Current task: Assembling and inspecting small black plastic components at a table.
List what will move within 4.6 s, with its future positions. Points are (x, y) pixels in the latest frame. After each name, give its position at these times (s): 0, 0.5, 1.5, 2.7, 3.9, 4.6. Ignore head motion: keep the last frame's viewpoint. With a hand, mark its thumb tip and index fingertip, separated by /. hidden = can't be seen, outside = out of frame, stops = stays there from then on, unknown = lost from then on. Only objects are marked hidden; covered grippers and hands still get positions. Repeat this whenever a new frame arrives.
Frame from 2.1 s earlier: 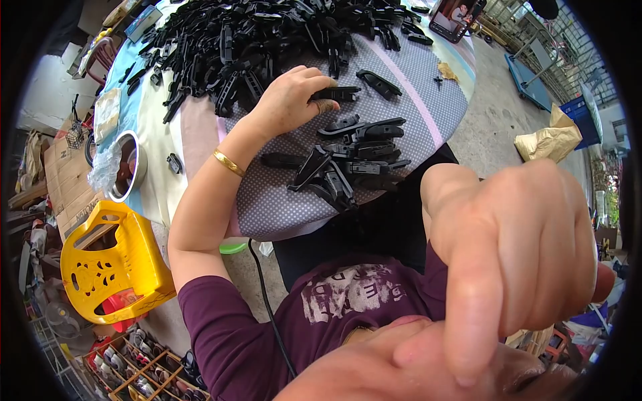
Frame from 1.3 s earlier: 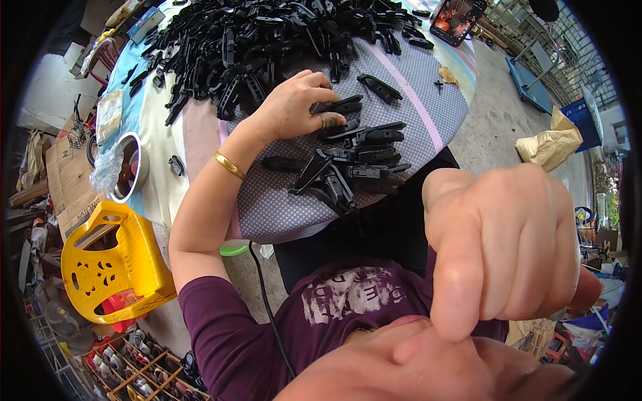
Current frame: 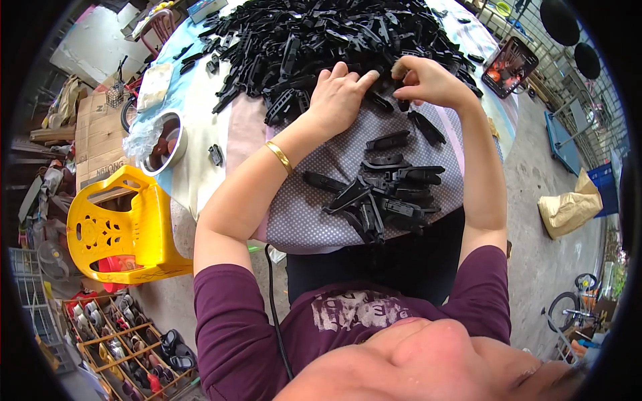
black plastic clip: (400, 92) (372, 57) (370, 73) (370, 152) stops
black plastic clip: hidden hidden hidden (357, 81) (377, 109) (379, 165)
left hand: (354, 94)/(370, 74) (341, 65)/(350, 50) (362, 82)/(357, 75) (355, 95)/(353, 78) (375, 124)/(383, 91) (339, 111)/(347, 90)
right hand: (397, 94)/(398, 79) (391, 64)/(388, 44) (370, 86)/(367, 57) (370, 82)/(365, 58) (371, 77)/(360, 74) (373, 90)/(367, 71)

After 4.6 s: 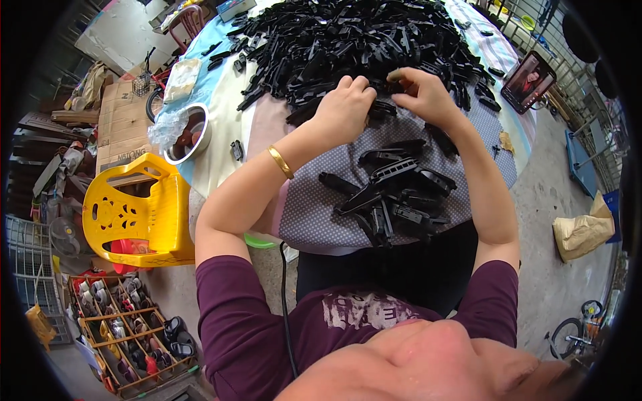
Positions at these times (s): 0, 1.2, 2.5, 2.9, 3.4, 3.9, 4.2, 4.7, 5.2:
black plastic clip: (389, 88) (390, 81) (389, 159) stops
black plastic clip: hidden hidden (367, 77) (366, 76) (381, 83) (383, 85) (397, 139) (383, 179) (383, 179)
black plastic clip: hidden hidden (373, 108) (373, 108) (373, 108) (373, 108) (382, 104) (394, 98) (384, 91)
small black plastic insert: hidden hidden hidden (369, 122) (369, 122) (369, 122) (370, 116) (370, 107) (375, 94)
left hand: (361, 117)/(370, 97) (382, 81)/(384, 65) (371, 91)/(375, 75) (366, 65)/(371, 63) (379, 81)/(383, 74) (381, 93)/(384, 70) (381, 149)/(398, 128) (371, 113)/(370, 101) (376, 85)/(382, 89)
right hand: (395, 98)/(390, 80) (386, 88)/(390, 67) (415, 105)/(412, 97) (399, 80)/(396, 60) (386, 96)/(387, 78) (388, 105)/(387, 78) (386, 92)/(375, 98) (405, 108)/(408, 96) (396, 93)/(391, 89)

